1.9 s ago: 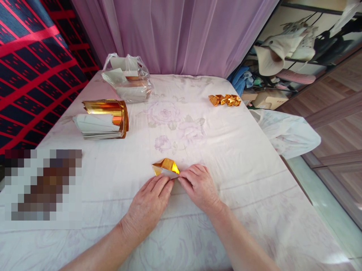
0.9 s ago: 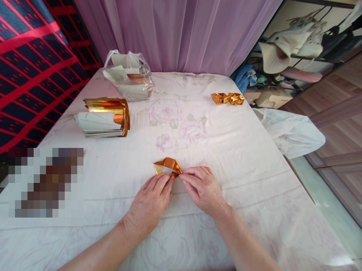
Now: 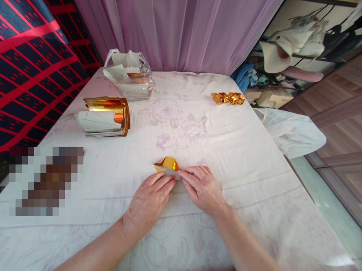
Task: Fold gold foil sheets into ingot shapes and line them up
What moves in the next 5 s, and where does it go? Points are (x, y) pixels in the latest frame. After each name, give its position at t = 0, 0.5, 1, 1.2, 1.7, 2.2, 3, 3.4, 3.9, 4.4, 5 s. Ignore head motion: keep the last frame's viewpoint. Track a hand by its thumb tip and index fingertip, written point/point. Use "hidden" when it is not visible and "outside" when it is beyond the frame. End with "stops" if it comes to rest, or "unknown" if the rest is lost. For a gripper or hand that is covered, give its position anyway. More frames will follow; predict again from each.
right hand: (185, 178)/(177, 173) (183, 178)/(179, 178) (182, 176)/(181, 176) (183, 175)/(180, 176) (183, 175)/(179, 174) (184, 178)/(177, 177) (184, 178)/(176, 177) (184, 179)/(176, 176) (185, 179)/(177, 178) (185, 181)/(178, 180) (188, 181)/(182, 180)

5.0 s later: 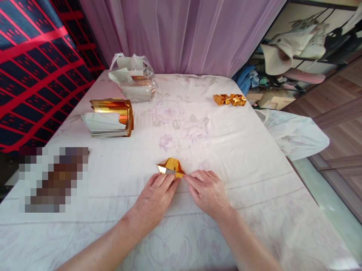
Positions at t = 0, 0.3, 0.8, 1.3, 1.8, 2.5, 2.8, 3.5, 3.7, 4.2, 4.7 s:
left hand: (169, 191)/(179, 179) (169, 191)/(176, 182) (171, 188)/(173, 187) (170, 188)/(172, 185) (170, 187)/(172, 184) (171, 187)/(175, 185) (171, 188)/(178, 183) (172, 189)/(172, 191) (164, 183)/(169, 180) (157, 178)/(162, 170) (159, 180)/(164, 174)
right hand: (191, 181)/(184, 180) (191, 181)/(184, 180) (184, 184)/(179, 182) (188, 181)/(183, 179) (185, 182)/(178, 178) (188, 180)/(182, 177) (188, 181)/(180, 176) (192, 180)/(185, 176) (190, 180)/(184, 173) (184, 181)/(177, 176) (185, 180)/(177, 176)

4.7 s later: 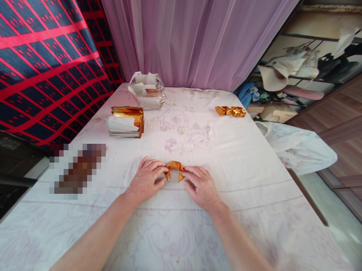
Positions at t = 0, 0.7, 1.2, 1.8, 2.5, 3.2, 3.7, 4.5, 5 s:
left hand: (163, 177)/(168, 172) (167, 173)/(167, 173) (166, 173)/(168, 173) (168, 173)/(169, 173) (166, 169)/(167, 169) (169, 175)/(176, 169) (174, 182)/(175, 167) (173, 183)/(175, 171) (168, 180)/(170, 171)
right hand: (186, 179)/(180, 175) (186, 180)/(179, 175) (185, 177)/(180, 176) (185, 175)/(181, 174) (187, 172)/(184, 172) (187, 172)/(182, 171) (185, 177)/(179, 170) (181, 179)/(175, 170) (186, 180)/(182, 174)

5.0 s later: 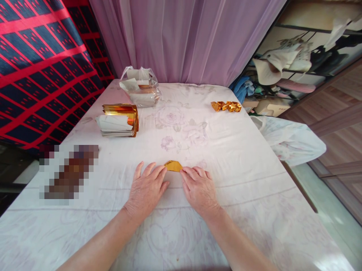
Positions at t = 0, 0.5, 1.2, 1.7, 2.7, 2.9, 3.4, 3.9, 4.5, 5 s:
gold foil paper ingot: (173, 166) (173, 166) (174, 165) (174, 164) (174, 157) (175, 156) (175, 158) (175, 157) (174, 155) (174, 153)
left hand: (165, 179)/(167, 169) (163, 177)/(167, 169) (161, 174)/(167, 170) (161, 172)/(166, 167) (168, 161)/(165, 162) (168, 160)/(165, 162) (165, 161)/(165, 163) (167, 160)/(169, 158) (166, 158)/(167, 158) (163, 156)/(165, 155)
right hand: (184, 178)/(179, 172) (184, 177)/(180, 170) (184, 179)/(182, 170) (185, 176)/(182, 171) (180, 160)/(180, 159) (176, 159)/(181, 157) (186, 156)/(180, 156) (185, 156)/(180, 157) (184, 158)/(179, 155) (184, 156)/(178, 153)

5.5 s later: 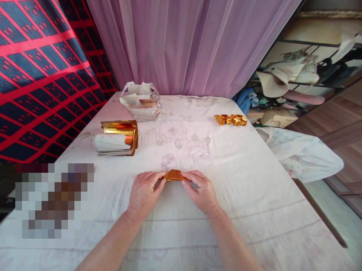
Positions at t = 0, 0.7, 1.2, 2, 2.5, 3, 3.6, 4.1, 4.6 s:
gold foil paper ingot: (174, 175) (173, 174) (171, 174) (171, 175) (170, 177) (170, 181) (172, 181) stops
left hand: (163, 178)/(165, 176) (161, 178)/(163, 177) (160, 177)/(162, 176) (160, 176)/(161, 176) (159, 177)/(161, 178) (159, 177)/(160, 181) (161, 179)/(162, 182) (162, 179)/(163, 185) (164, 181)/(163, 189)
right hand: (186, 180)/(180, 175) (184, 180)/(178, 172) (183, 180)/(180, 177) (183, 179)/(179, 180) (182, 181)/(179, 184) (181, 181)/(180, 188) (183, 180)/(180, 187) (183, 181)/(182, 190) (185, 181)/(183, 191)

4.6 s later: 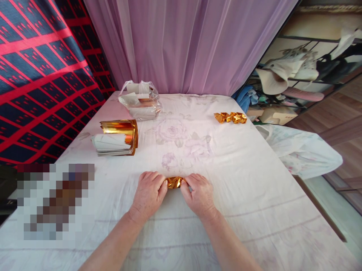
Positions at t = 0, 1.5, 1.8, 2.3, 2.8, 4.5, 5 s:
gold foil paper ingot: (174, 182) (174, 182) (174, 179) (174, 173) (174, 174) hidden hidden
left hand: (165, 180)/(165, 188) (165, 180)/(164, 188) (164, 178)/(162, 185) (163, 178)/(163, 179) (162, 175)/(160, 181) (146, 159)/(148, 166) (146, 158)/(147, 165)
right hand: (186, 179)/(185, 190) (184, 179)/(185, 189) (184, 178)/(185, 186) (186, 176)/(185, 178) (184, 180)/(184, 185) unknown

